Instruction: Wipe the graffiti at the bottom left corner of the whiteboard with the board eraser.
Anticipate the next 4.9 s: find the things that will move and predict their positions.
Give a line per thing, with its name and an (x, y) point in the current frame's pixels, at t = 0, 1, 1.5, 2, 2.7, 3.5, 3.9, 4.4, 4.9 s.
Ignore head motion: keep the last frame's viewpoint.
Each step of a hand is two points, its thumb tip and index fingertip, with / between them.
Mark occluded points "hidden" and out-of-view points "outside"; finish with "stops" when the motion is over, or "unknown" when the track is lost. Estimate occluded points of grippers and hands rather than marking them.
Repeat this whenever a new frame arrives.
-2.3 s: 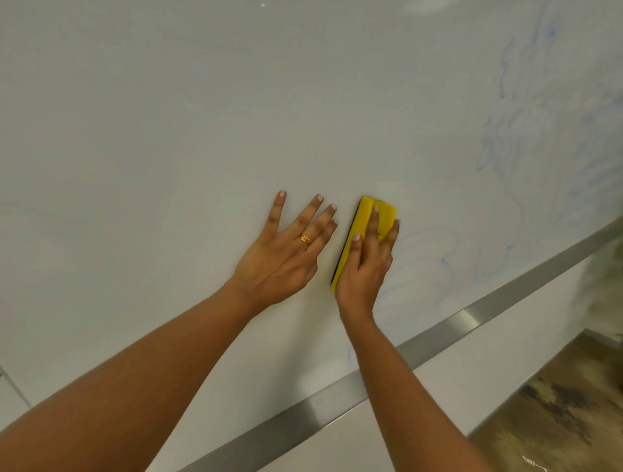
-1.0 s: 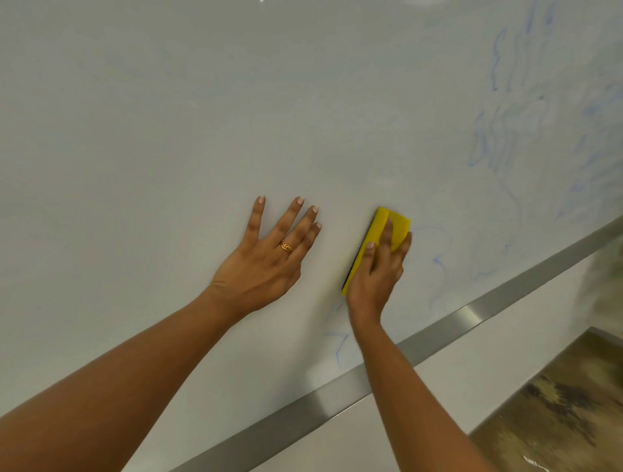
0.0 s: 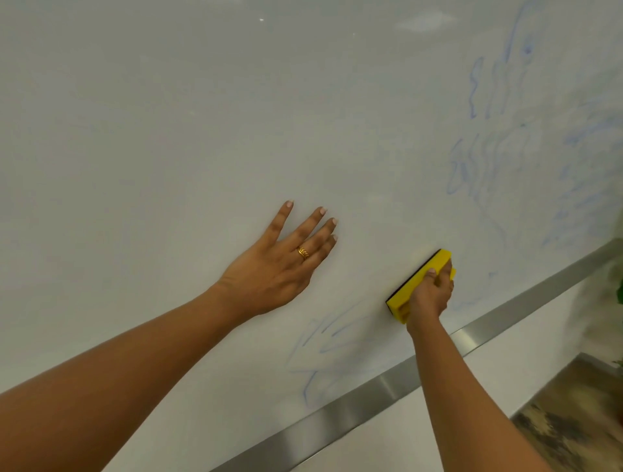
yellow board eraser: (421, 286) (384, 283) (389, 298) (320, 299) (328, 349) (317, 376) (330, 389) (298, 391) (333, 396)
left hand: (314, 261)/(332, 225) (315, 260)/(332, 225) (313, 259)/(331, 225) (282, 283)/(305, 248) (279, 289)/(308, 255) (282, 298)/(304, 264) (280, 299)/(306, 265) stops
right hand: (436, 271)/(450, 263) (383, 272)/(402, 253) (396, 284)/(417, 268) (320, 289)/(349, 271) (338, 336)/(364, 324) (316, 371)/(349, 359) (340, 379)/(361, 370) (303, 389)/(332, 376) (336, 395)/(358, 387)

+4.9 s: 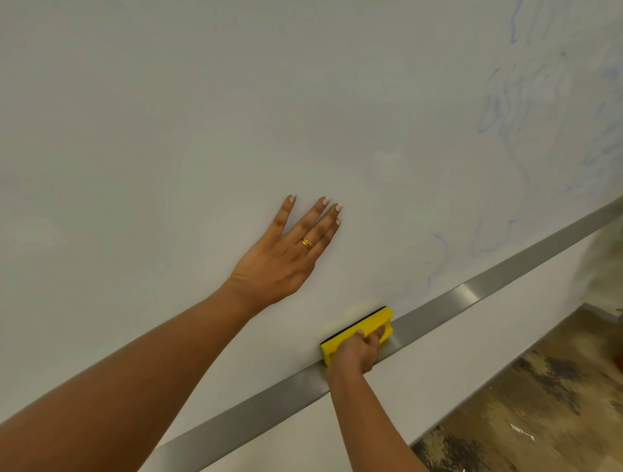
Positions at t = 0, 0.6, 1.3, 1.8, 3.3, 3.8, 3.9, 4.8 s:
yellow board eraser: (357, 336) (335, 295) (363, 319) (354, 334) (368, 250) (401, 307) (402, 310) (416, 240)
left hand: (313, 244)/(338, 209) (314, 245)/(338, 210) (315, 245)/(339, 212) (316, 246)/(339, 213) (323, 254)/(343, 218) (354, 263)/(374, 230) (354, 263)/(374, 230) (369, 243)/(381, 214)
right hand: (361, 334)/(380, 327) (334, 291)/(359, 278) (363, 318)/(383, 311) (357, 328)/(377, 325) (361, 254)/(379, 230) (401, 298)/(420, 292) (404, 301)/(422, 296) (412, 241)/(430, 224)

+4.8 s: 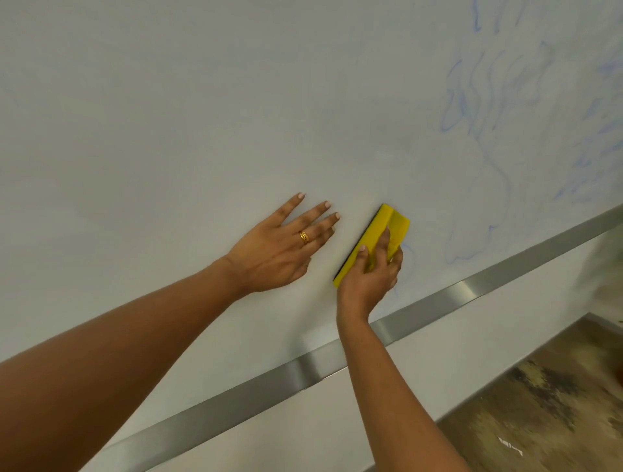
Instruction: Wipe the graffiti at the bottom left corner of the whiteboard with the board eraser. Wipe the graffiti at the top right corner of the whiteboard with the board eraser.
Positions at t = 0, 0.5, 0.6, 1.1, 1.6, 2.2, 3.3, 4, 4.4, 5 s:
yellow board eraser: (373, 246) (387, 292) (382, 282) (386, 233) (403, 300) (355, 325) (357, 325) (315, 327) (378, 301) (391, 221)
right hand: (368, 248)/(389, 229) (390, 281)/(408, 276) (384, 275)/(404, 265) (385, 232)/(403, 214) (409, 292)/(423, 291) (367, 315)/(378, 314) (365, 312)/(371, 320) (317, 319)/(339, 308) (390, 289)/(405, 290) (395, 211)/(413, 198)

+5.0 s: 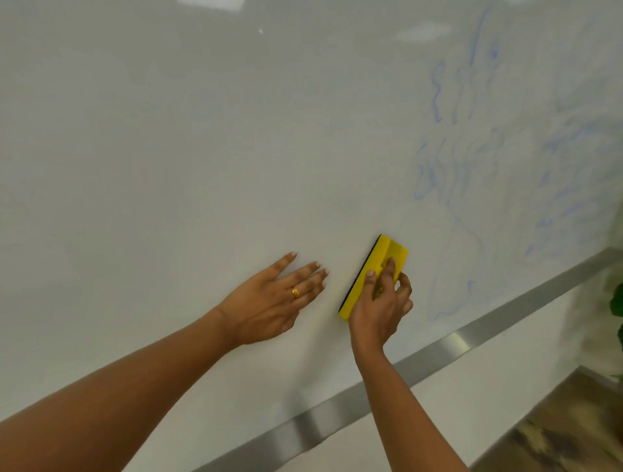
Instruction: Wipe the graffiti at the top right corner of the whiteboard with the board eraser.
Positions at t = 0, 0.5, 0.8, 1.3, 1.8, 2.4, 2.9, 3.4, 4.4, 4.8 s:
yellow board eraser: (374, 278) (363, 143) (365, 40) outside outside outside (529, 12) (457, 18) (455, 41) outside
left hand: (301, 302)/(318, 272) (310, 142)/(316, 100) (303, 28)/outside outside outside outside outside outside outside outside
right hand: (377, 270)/(393, 256) (346, 152)/(354, 117) (350, 45)/(352, 18) outside outside outside outside (442, 31)/outside (451, 53)/(443, 29) (464, 17)/outside

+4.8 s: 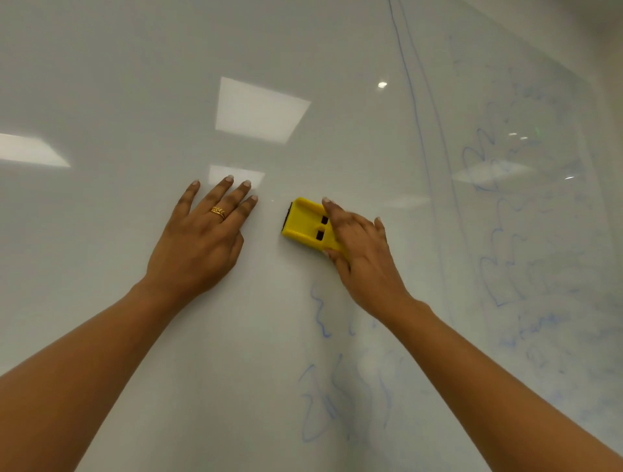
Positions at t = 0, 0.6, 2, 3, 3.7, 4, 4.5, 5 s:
yellow board eraser: (329, 231) (305, 326) (366, 258) (319, 320) (380, 305) (315, 339) (361, 324) (312, 426)
left hand: (237, 225)/(244, 196) (239, 225)/(244, 197) (247, 265)/(248, 228) (249, 269)/(249, 230) (254, 276)/(251, 238) (238, 279)/(252, 243) (234, 335)/(241, 289) (238, 378)/(237, 326)
right hand: (332, 244)/(328, 197) (301, 342)/(293, 299) (356, 265)/(352, 231) (308, 340)/(296, 300) (373, 315)/(365, 278) (313, 364)/(290, 331) (360, 342)/(339, 313) (321, 450)/(280, 433)

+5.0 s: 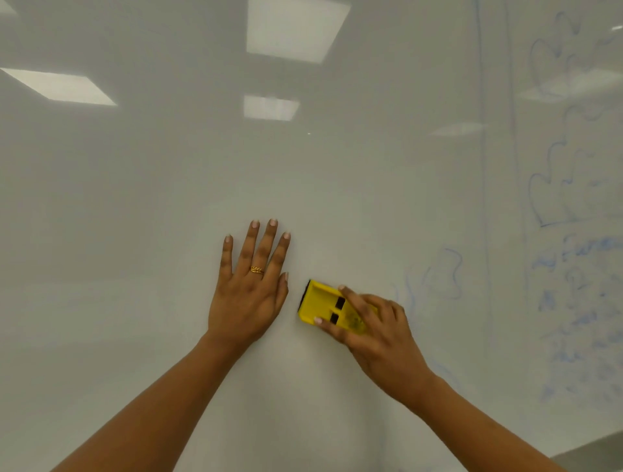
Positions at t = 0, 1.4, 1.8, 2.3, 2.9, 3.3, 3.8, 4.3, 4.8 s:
yellow board eraser: (344, 310) (426, 229) (457, 299) (369, 280) (458, 308) (370, 290) (403, 338) (380, 320) (418, 365)
left hand: (282, 269)/(279, 228) (317, 267)/(324, 232) (317, 268)/(323, 232) (321, 269)/(324, 234) (322, 270)/(326, 235) (324, 273)/(327, 238) (326, 304)/(330, 266) (327, 308)/(332, 271) (329, 325)/(339, 287)
right hand: (351, 329)/(317, 311) (418, 217)/(427, 190) (458, 288)/(473, 271) (353, 290)/(357, 254) (452, 301)/(469, 278) (347, 297)/(364, 263) (390, 334)/(418, 314) (364, 315)/(385, 293) (411, 358)/(432, 345)

